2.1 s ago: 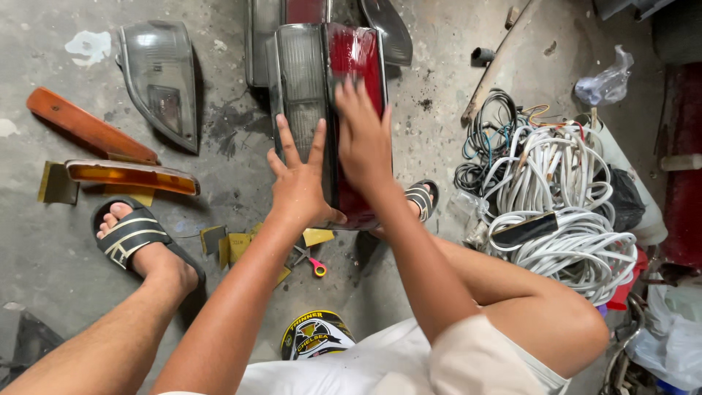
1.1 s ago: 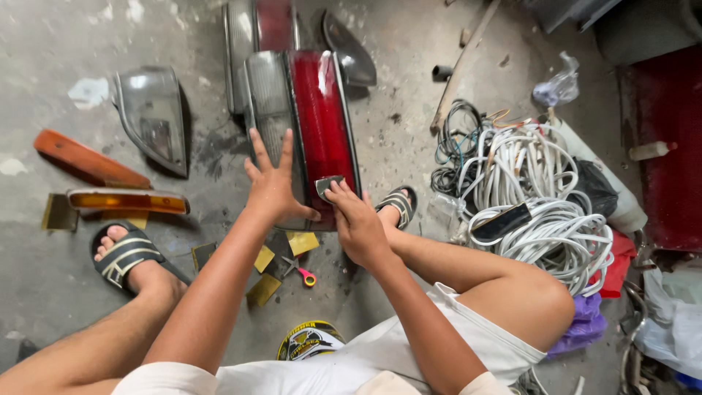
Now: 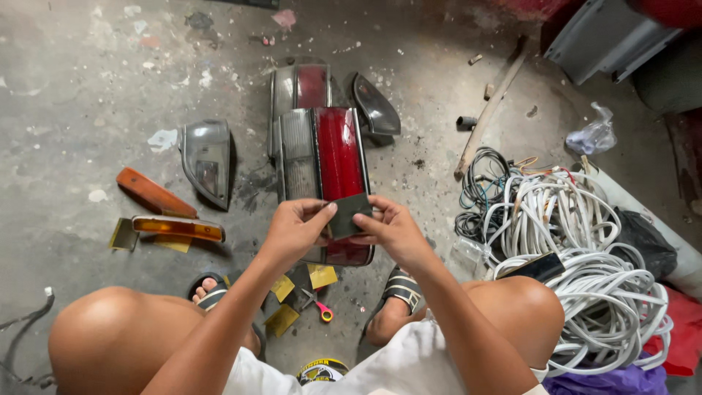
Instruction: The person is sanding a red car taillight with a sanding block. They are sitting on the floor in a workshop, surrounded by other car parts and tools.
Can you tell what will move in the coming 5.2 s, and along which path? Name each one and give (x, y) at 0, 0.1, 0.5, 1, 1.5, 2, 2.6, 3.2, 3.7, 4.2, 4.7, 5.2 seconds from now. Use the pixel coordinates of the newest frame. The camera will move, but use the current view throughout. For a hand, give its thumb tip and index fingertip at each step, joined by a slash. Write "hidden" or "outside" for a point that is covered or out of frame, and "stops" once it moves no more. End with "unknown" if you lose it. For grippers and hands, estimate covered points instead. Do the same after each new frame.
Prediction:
dark sandpaper piece: (350, 215) (355, 210) (378, 173) (371, 181) (364, 178) (361, 178) (358, 176) (367, 187) (365, 211) (372, 231) (372, 236) (372, 214)
left hand: (338, 206)/(339, 208) (339, 199)/(342, 202) (362, 186)/(361, 173) (359, 179)/(355, 170) (349, 179)/(346, 173) (349, 181)/(345, 174) (344, 176)/(339, 173) (354, 191)/(350, 184) (352, 209)/(351, 203) (346, 176)/(323, 145) stops
right hand: (353, 218)/(351, 203) (365, 211)/(362, 195) (395, 164)/(390, 164) (381, 167)/(378, 169) (372, 177)/(391, 168) (373, 177)/(386, 174) (390, 201)/(396, 174) (366, 175)/(366, 169) (361, 189)/(372, 213) (358, 222)/(373, 224) (367, 225)/(373, 233) (364, 204)/(373, 217)

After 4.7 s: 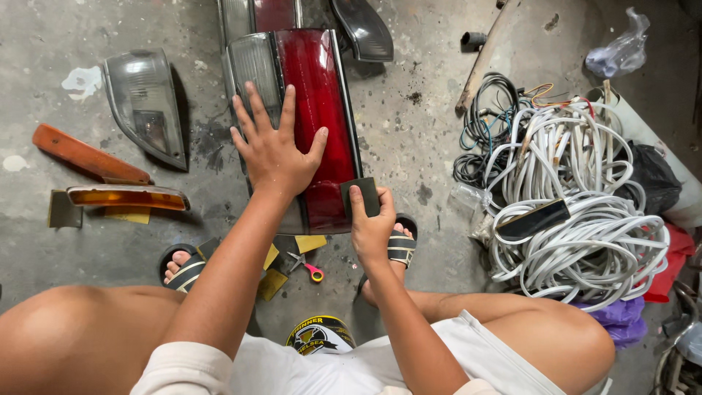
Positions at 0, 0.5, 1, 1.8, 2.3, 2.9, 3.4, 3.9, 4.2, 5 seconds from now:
dark sandpaper piece: (361, 199) (361, 171) (361, 175) (366, 198) (359, 178) (348, 156) (344, 172) (342, 180) (340, 146) (349, 183)
left hand: (325, 130)/(291, 85) (324, 130)/(290, 87) (325, 129)/(292, 85) (325, 129)/(293, 85) (323, 128)/(292, 83) (320, 126)/(294, 86) (305, 120)/(298, 89) (310, 121)/(297, 87) (316, 121)/(300, 87) (319, 122)/(303, 88)
right hand: (354, 186)/(363, 195) (350, 161)/(362, 176) (351, 164)/(364, 181) (354, 190)/(371, 207) (350, 169)/(364, 181) (337, 149)/(364, 149) (327, 167)/(362, 160) (329, 177)/(350, 169) (330, 138)/(356, 131) (332, 172)/(360, 162)

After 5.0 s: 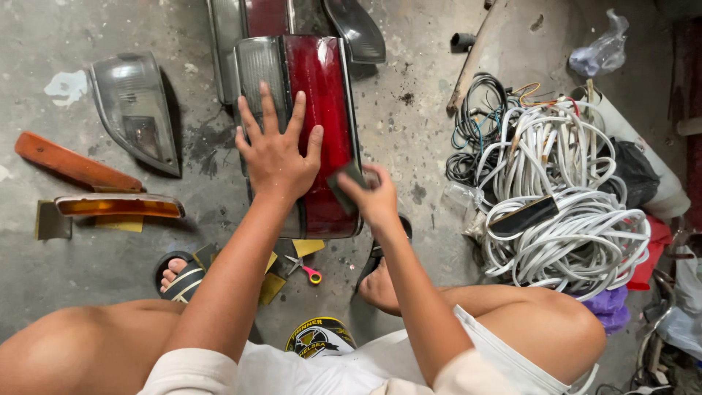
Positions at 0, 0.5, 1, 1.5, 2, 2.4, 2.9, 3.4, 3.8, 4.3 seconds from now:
dark sandpaper piece: (348, 187) (339, 163) (339, 157) (340, 154) (345, 170) (342, 153) (348, 171) (351, 181) (342, 153) (347, 163)
right hand: (332, 177)/(358, 165) (330, 157)/(353, 141) (329, 146)/(350, 135) (331, 148)/(347, 143) (334, 163)/(347, 163) (334, 144)/(346, 146) (340, 163)/(351, 158) (345, 172)/(353, 171) (334, 144)/(346, 144) (337, 153)/(348, 155)

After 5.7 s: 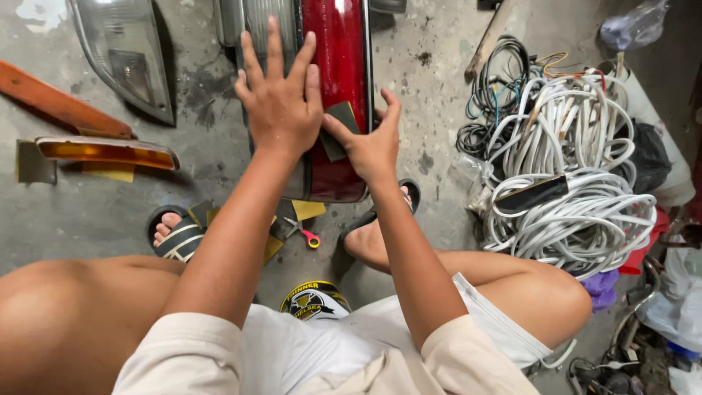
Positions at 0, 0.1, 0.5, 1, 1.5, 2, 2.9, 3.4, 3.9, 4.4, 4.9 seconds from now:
dark sandpaper piece: (339, 129) (341, 137) (332, 137) (329, 178) (331, 171) (332, 171) (336, 141) (335, 166) (333, 164) (332, 169) (333, 174)
left hand: (313, 68)/(311, 33) (312, 70)/(315, 39) (305, 67)/(316, 42) (306, 66)/(314, 38) (299, 67)/(311, 40) stops
right hand: (326, 118)/(383, 90) (329, 129)/(384, 103) (318, 126)/(370, 104) (317, 170)/(361, 147) (321, 157)/(365, 137) (320, 160)/(367, 139) (324, 131)/(376, 104) (324, 154)/(374, 130) (320, 152)/(369, 128) (319, 158)/(364, 136) (320, 161)/(364, 140)

